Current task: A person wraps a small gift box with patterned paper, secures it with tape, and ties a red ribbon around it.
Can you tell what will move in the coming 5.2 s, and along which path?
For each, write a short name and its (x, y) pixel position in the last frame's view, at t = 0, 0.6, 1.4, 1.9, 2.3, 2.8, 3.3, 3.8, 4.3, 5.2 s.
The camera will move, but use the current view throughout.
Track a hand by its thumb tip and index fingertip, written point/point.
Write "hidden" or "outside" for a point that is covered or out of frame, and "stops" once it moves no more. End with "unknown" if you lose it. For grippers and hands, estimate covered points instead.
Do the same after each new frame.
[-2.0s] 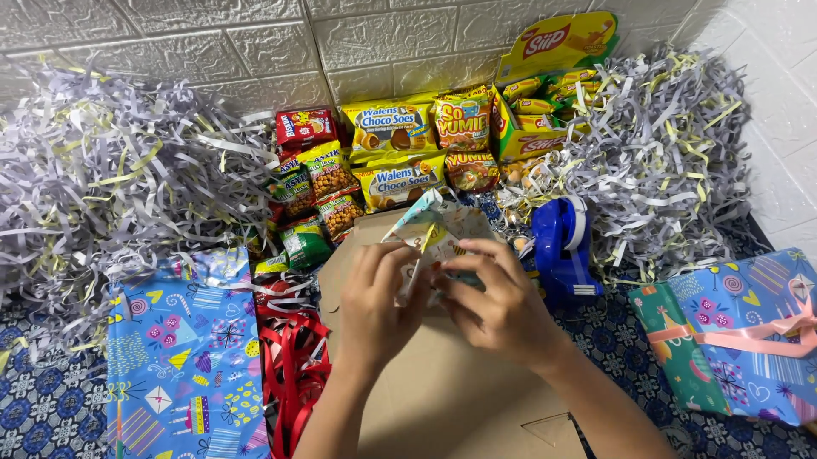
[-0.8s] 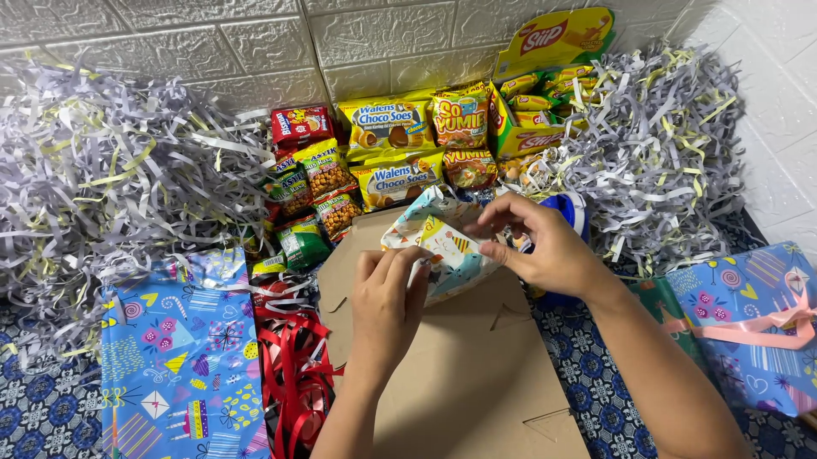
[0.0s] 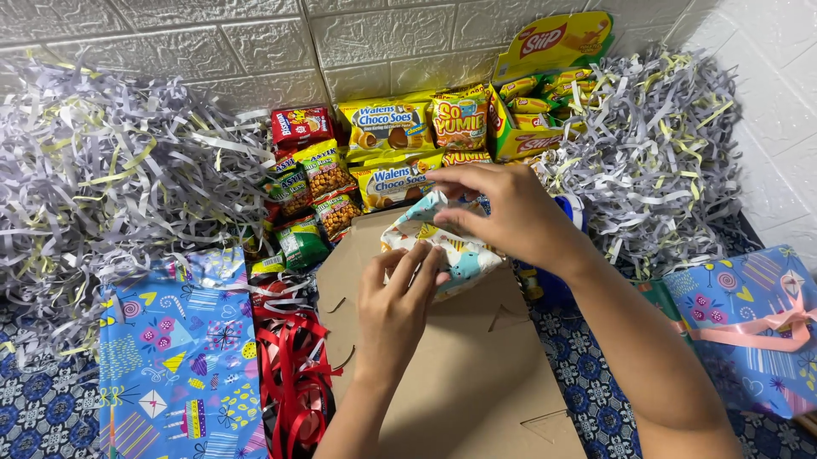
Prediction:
left hand: (446, 269)/(438, 251) (463, 280)/(454, 247) (441, 282)/(447, 252) (430, 282)/(449, 259) (410, 246)/(401, 207) (415, 249)/(422, 238) (417, 259)/(442, 256) (456, 309)/(449, 265) (446, 291)/(452, 274) (446, 280)/(456, 277)
right hand: (439, 213)/(429, 178) (430, 202)/(424, 196) (448, 232)/(457, 227) (456, 232)/(454, 209) (465, 228)/(451, 223) (463, 255)/(458, 232) (463, 296)/(454, 266) (468, 288)/(456, 265) (472, 287)/(454, 283) (462, 277)/(451, 284)

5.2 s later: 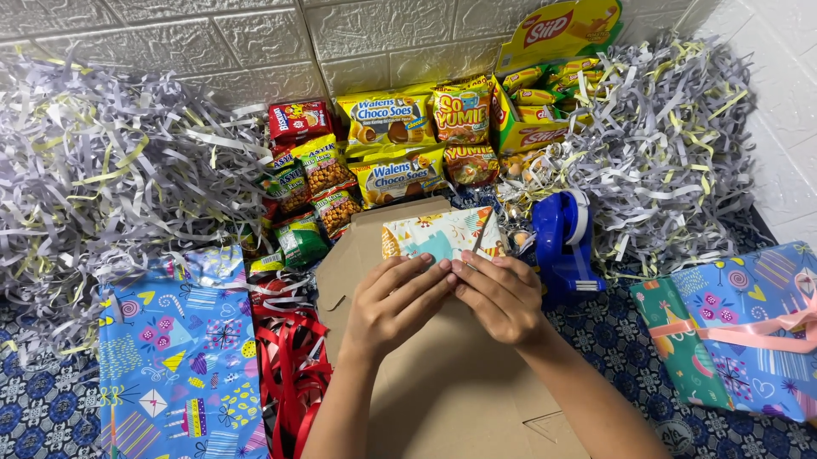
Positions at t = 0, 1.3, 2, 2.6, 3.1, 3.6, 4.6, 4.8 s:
left hand: (445, 283)/(455, 280) (442, 289)/(459, 285) (438, 291)/(456, 283) (433, 282)/(439, 266) (432, 282)/(445, 274) (437, 290)/(451, 284) (445, 277)/(443, 275) (442, 275)/(440, 276)
right hand: (462, 280)/(450, 287) (472, 273)/(473, 269) (470, 268)/(455, 256) (464, 267)/(438, 278) (466, 270)/(444, 275) (463, 211)/(463, 193) (582, 276)/(581, 271) (580, 278)/(578, 271)

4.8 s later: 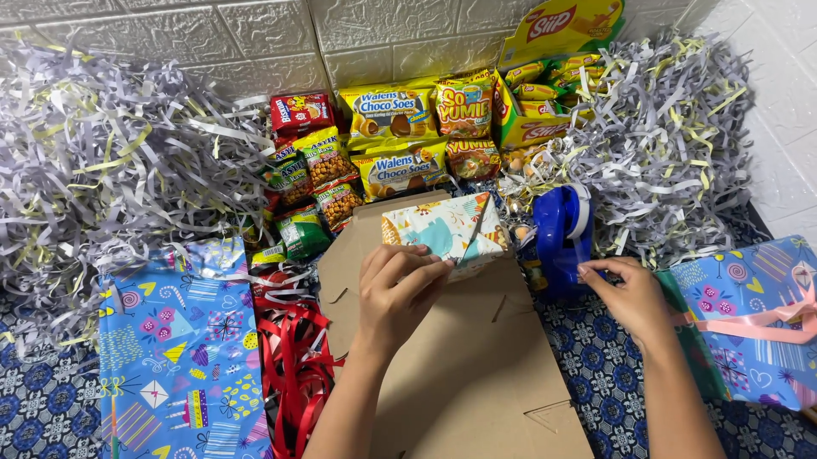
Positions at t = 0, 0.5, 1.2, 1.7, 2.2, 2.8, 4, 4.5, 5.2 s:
piece of clear tape: (581, 259) (585, 262) (590, 278) (583, 292) (489, 304) (457, 274) (455, 270) hidden hidden
left hand: (447, 265)/(446, 265) (446, 269)/(445, 266) (445, 265)/(442, 266) (447, 264)/(443, 265) (444, 266)/(443, 266) (442, 266)/(442, 264) (438, 267)/(449, 262) (445, 265)/(449, 262) (432, 256)/(438, 244)
right hand: (581, 271)/(579, 265) (587, 272)/(589, 267) (602, 297)/(592, 291) (578, 305)/(576, 297) (485, 338)/(486, 268) (457, 276)/(497, 273) (456, 273)/(491, 283) (460, 274)/(493, 280) (459, 270)/(490, 207)

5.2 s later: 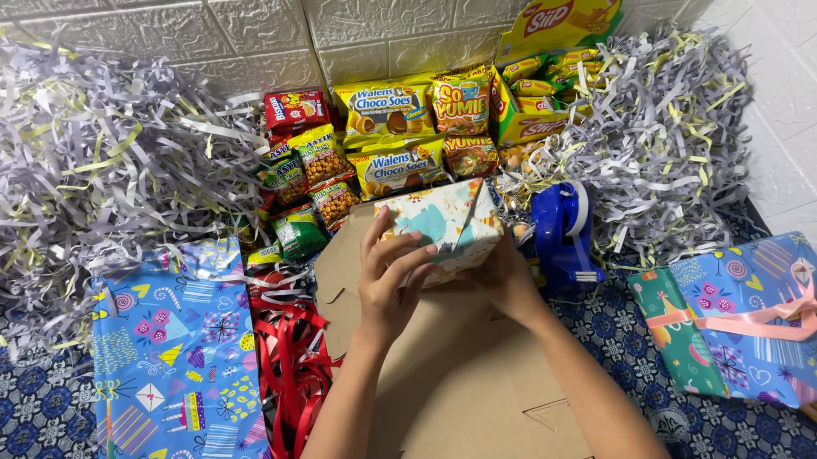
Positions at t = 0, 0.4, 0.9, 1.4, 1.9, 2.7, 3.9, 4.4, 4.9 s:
small gift box in white giraffe-print paper: (440, 232) (440, 275) (447, 272) (448, 268) (438, 287) (431, 283) stops
length of red ribbon: hidden hidden hidden hidden hidden hidden hidden (297, 297) (384, 326)
left hand: (428, 257)/(434, 245) (380, 260)/(370, 282) (396, 239)/(370, 227) (380, 238)/(347, 219) (389, 244)/(374, 214) (383, 264)/(364, 231) (293, 313)/(295, 298) (276, 281)/(289, 270) (341, 324)/(340, 315)
right hand: (456, 269)/(487, 206) (461, 211)/(450, 195) (497, 231)/(498, 201) (499, 281)/(503, 260) (483, 224)/(482, 193) (470, 244)/(472, 210) (488, 240)/(482, 226) (501, 237)/(502, 219) (440, 342)/(448, 335)

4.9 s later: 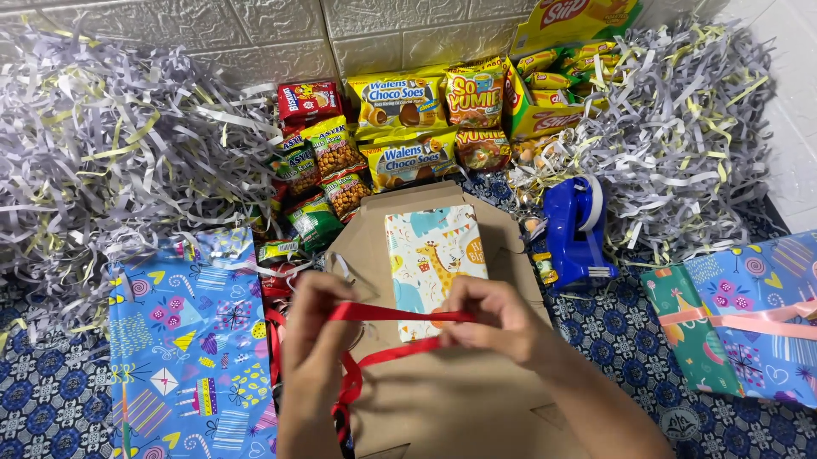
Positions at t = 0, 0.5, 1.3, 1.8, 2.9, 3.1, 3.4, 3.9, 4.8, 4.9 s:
small gift box in white giraffe-print paper: (438, 270) (438, 270) (438, 270) (438, 270) (480, 337) (454, 375) (452, 375) (452, 375) (452, 372) (465, 366)
length of red ribbon: (396, 314) (442, 307) (431, 267) (437, 269) (409, 257) (443, 270) (443, 269) (445, 253) (459, 249) (460, 256)
left hand: (354, 311)/(353, 302) (273, 305)/(288, 290) (332, 294)/(342, 251) (390, 284)/(397, 268) (397, 266)/(398, 258) (396, 257)/(397, 250) (402, 255)/(405, 243) (404, 256)/(413, 250) (408, 271)/(418, 265) (405, 277)/(420, 270)
right hand: (451, 331)/(460, 325) (619, 327)/(614, 325) (532, 305)/(524, 262) (494, 266)/(482, 256) (492, 308)/(506, 254) (473, 343)/(468, 291) (456, 285)/(460, 274) (484, 250)/(471, 244) (459, 346)/(454, 282) (475, 339)/(459, 277)

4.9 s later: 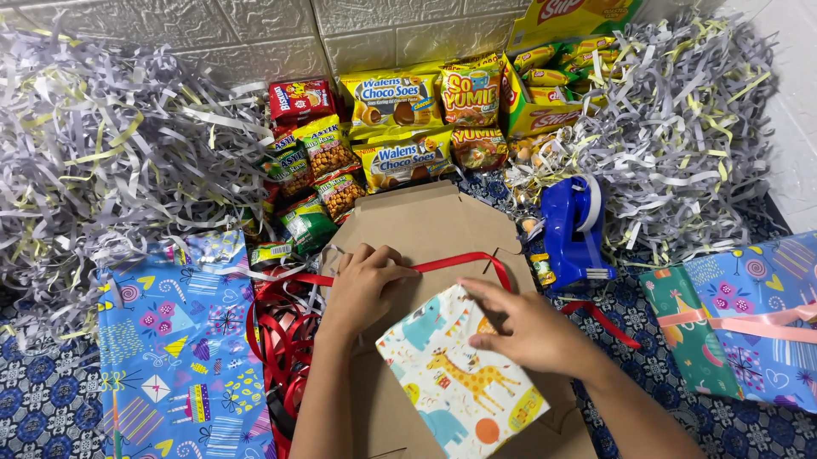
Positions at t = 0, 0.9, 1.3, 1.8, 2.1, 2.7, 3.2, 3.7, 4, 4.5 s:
small gift box in white giraffe-print paper: (462, 372) (438, 257) stops
length of red ribbon: (457, 259) (499, 282) (499, 270) (496, 264) (496, 255) (496, 241) (489, 245) (437, 266) (450, 252) (468, 221)
left hand: (401, 281)/(416, 273) (368, 294)/(368, 273) (344, 290)/(359, 276) (325, 262)/(337, 260) (314, 270)/(310, 263) (381, 281)/(374, 280) (416, 248)/(413, 260) (418, 263)/(439, 258) (433, 256)/(452, 233) (443, 239)/(456, 217)
right hand: (472, 347)/(456, 282) (493, 227)/(488, 208) (527, 281)/(517, 272) (521, 269)/(518, 266) (535, 244)/(524, 240) (508, 236)/(496, 197) (493, 242)/(477, 203) (501, 241)/(472, 197) (489, 242)/(465, 196) (485, 234)/(470, 195)

